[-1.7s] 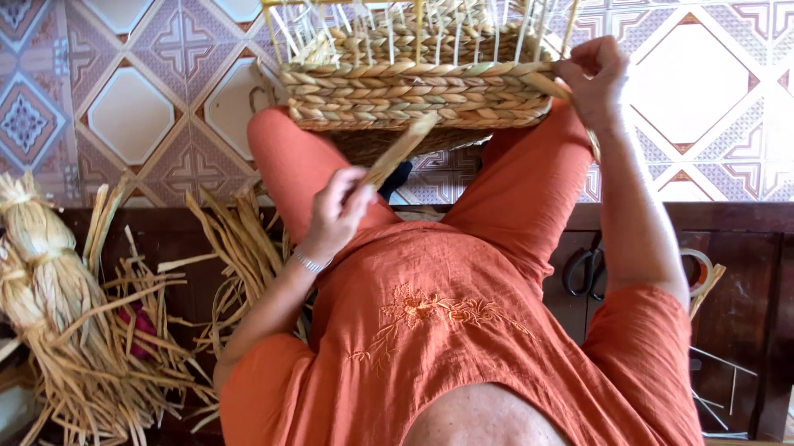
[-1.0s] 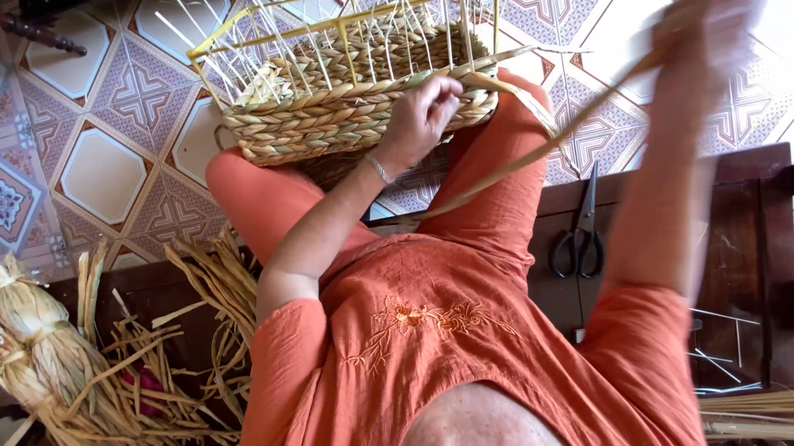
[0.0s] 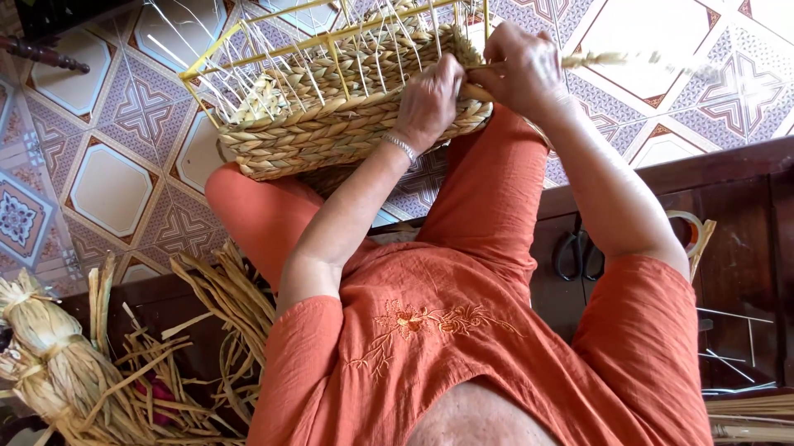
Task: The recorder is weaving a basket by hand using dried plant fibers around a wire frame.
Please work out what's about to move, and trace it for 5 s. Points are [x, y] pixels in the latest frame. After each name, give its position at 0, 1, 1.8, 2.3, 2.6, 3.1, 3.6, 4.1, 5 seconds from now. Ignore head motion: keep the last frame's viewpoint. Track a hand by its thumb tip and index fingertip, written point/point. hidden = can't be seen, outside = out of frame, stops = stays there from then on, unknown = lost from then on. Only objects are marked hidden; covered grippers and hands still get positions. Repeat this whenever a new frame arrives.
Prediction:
woven basket with yellow wire frame: [347, 99] [343, 95] [344, 94] [343, 90] [342, 89] [367, 95] [391, 121] [409, 102] [410, 112]
long tan fiber strand: [583, 59] [490, 10] [516, 95] [523, 97] [521, 101] [501, 113] [353, 288] [372, 292] [372, 136]
pale green fiber strand: [478, 93] [558, 51] [470, 5] [493, 9] [532, 63] [557, 35] [451, 150] [396, 160] hidden
left hand: [460, 66]/[456, 70] [470, 54]/[471, 32] [477, 60]/[473, 68] [480, 60]/[478, 61] [493, 58]/[478, 69] [428, 17]/[408, 43] [306, 139]/[298, 147] [324, 124]/[316, 131] [342, 136]/[331, 141]
right hand: [473, 70]/[494, 58] [503, 37]/[504, 34] [506, 35]/[506, 45] [538, 34]/[533, 41] [588, 49]/[573, 53] [590, 31]/[588, 19] [516, 121]/[517, 116] [408, 218]/[412, 224] [386, 130]/[403, 125]

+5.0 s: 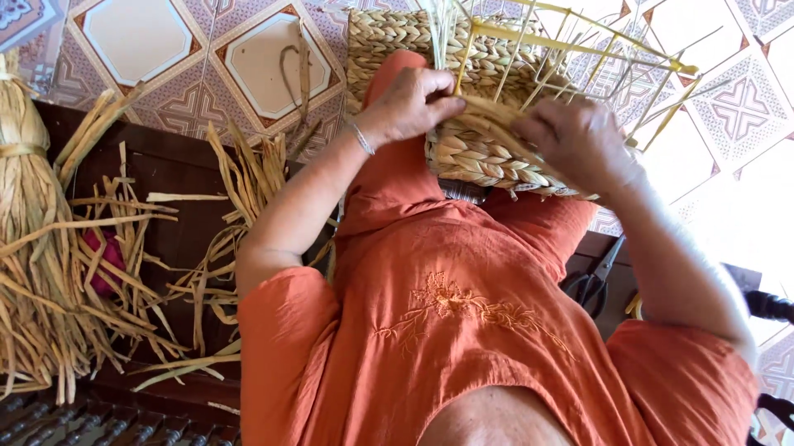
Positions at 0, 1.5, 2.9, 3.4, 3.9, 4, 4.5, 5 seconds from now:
long tan fiber strand: [496, 121] [504, 127] [522, 127] [506, 133] [530, 139] [531, 140] [538, 121] [534, 113]
pale green fiber strand: hidden hidden hidden hidden [665, 200] [665, 201] [560, 190] [536, 159]
left hand: [464, 107]/[448, 106] [484, 94]/[484, 89] [503, 121]/[506, 109] [497, 103]/[497, 99] [505, 98]/[515, 78] [501, 101]/[518, 88] [521, 150]/[514, 131] [507, 123]/[502, 123]
right hand: [521, 122]/[532, 126] [514, 112]/[545, 126] [543, 108]/[549, 116] [515, 125]/[540, 129] [539, 166]/[547, 149] [539, 164]/[550, 154] [567, 109]/[579, 112] [532, 116]/[556, 118]

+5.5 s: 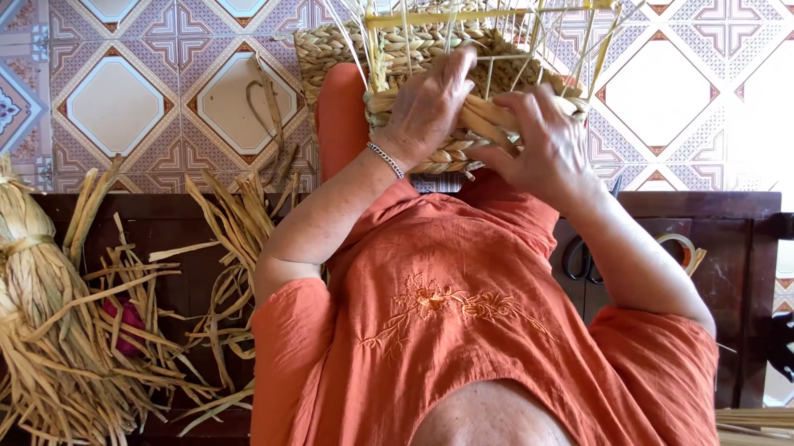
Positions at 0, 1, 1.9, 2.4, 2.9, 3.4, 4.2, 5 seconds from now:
woven basket with yellow wire frame: [478, 93] [467, 96] [471, 96] [467, 99] [463, 102] [460, 102] [446, 102] [451, 104]
long tan fiber strand: [481, 121] [480, 52] [532, 177] [513, 174] [513, 174] [513, 174] [513, 174] [630, 133]
pale green fiber strand: [487, 126] [484, 112] [443, 39] [476, 77] [484, 78] [508, 85] [497, 115] hidden
left hand: [464, 74]/[465, 62] [469, 87]/[457, 67] [450, 118]/[454, 115] [382, 96]/[375, 88] [370, 73]/[360, 77] [363, 68]/[355, 48] [434, 86]/[440, 79] [458, 130]/[474, 120]
right hand: [474, 136]/[502, 110] [498, 112]/[500, 103] [482, 89]/[475, 85] [519, 90]/[521, 79] [520, 93]/[526, 101] [530, 100]/[526, 109] [593, 135]/[564, 140] [517, 88]/[526, 96]

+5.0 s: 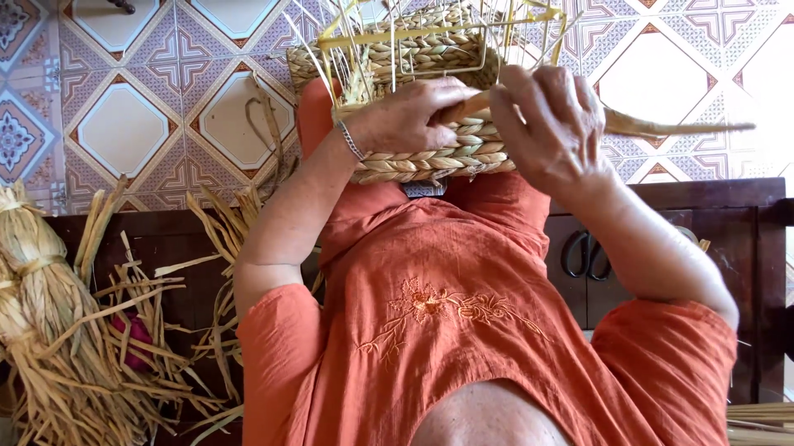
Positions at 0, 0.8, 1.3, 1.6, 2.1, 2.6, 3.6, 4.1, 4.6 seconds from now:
long tan fiber strand: [620, 121] [601, 105] [503, 119] [508, 118] [509, 122] [541, 141] [507, 172] stops
pale green fiber strand: hidden hidden hidden hidden [482, 109] [503, 92] [495, 112] [471, 102] [487, 88]
left hand: [451, 127]/[466, 117] [457, 117]/[448, 119] [474, 70]/[483, 49] [484, 81]/[481, 65] [460, 116]/[490, 85] [493, 101]/[484, 96] [484, 72]/[475, 74] [229, 184]/[230, 184] [292, 212]/[281, 213]
right hand: [503, 82]/[513, 90] [482, 87]/[517, 90] [506, 122]/[516, 115] [506, 127]/[515, 118] [530, 78]/[530, 88] [520, 91]/[538, 93] [518, 106]/[542, 126] [521, 107]/[540, 121] [538, 98]/[550, 113]

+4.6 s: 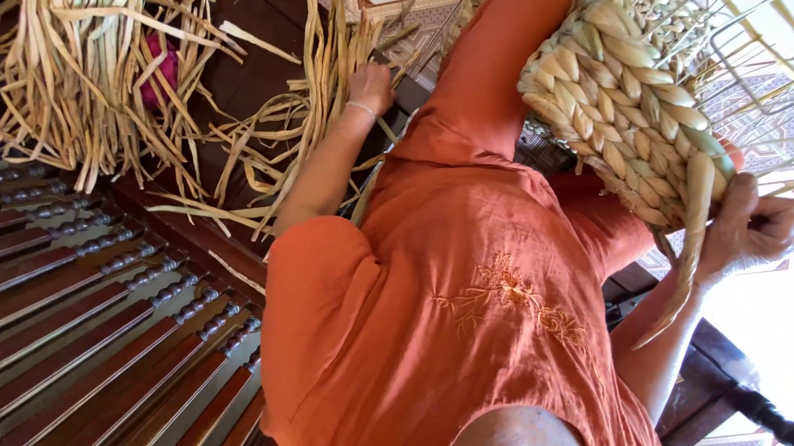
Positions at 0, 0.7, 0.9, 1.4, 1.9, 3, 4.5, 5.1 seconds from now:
woven basket with yellow wire frame: [658, 111] [672, 112] [710, 130] [698, 131] [735, 144] [676, 113] [684, 124] [682, 120]
long tan fiber strand: [695, 229] [695, 229] [695, 229] [695, 229] [708, 279] [686, 226] [712, 204] [724, 248]
pale green fiber strand: [710, 146] [735, 168] [735, 168] [735, 168] hidden hidden hidden hidden
long brownish fiber strand: [397, 68] [666, 164] [768, 240] [737, 362] outside [761, 234] [699, 294] [769, 263]
left hand: [394, 92]/[382, 83] [607, 178]/[614, 162] [687, 223]/[699, 209] [727, 171]/[746, 159] [718, 202]/[776, 184] [715, 162]/[731, 167] [727, 182]/[723, 178] [720, 189]/[751, 189]
right hand: [746, 196]/[739, 216] [724, 208]/[738, 196] [772, 243]/[766, 228] outside [744, 195]/[762, 214] [686, 267]/[716, 266] [715, 212]/[726, 228] [729, 272]/[760, 255]

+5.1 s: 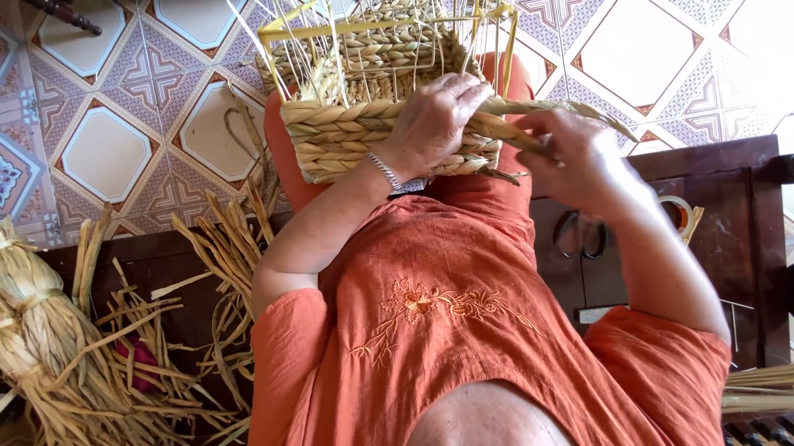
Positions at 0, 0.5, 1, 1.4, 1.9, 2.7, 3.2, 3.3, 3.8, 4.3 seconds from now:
woven basket with yellow wire frame: [391, 99] [385, 103] [382, 106] [382, 107] [378, 106] [368, 104] [373, 105] [373, 104] [359, 98] [326, 82]
long tan fiber strand: [509, 134] [506, 108] [551, 146] [560, 125] [568, 108] [557, 112] [554, 115] [555, 105] [495, 56] [214, 39]
long brownish fiber strand: [558, 108] [527, 28] [538, 9] [441, 56] [575, 70] hidden hidden hidden [478, 121] [363, 144]
left hand: [476, 99]/[485, 84] [481, 92]/[473, 76] [491, 113]/[481, 101] [480, 98]/[479, 95] [500, 96]/[482, 108] [494, 85]/[469, 102] [489, 104]/[467, 114] [501, 115]/[471, 118] [475, 101]/[454, 106] [194, 61]/[183, 73]
right hand: [520, 149]/[523, 120] [528, 84]/[530, 82] [497, 74]/[484, 57] [525, 84]/[507, 76] [585, 72]/[566, 80] [501, 128]/[529, 89] [511, 103]/[518, 94] [509, 93]/[517, 85] [481, 132]/[481, 137] [440, 67]/[454, 61]

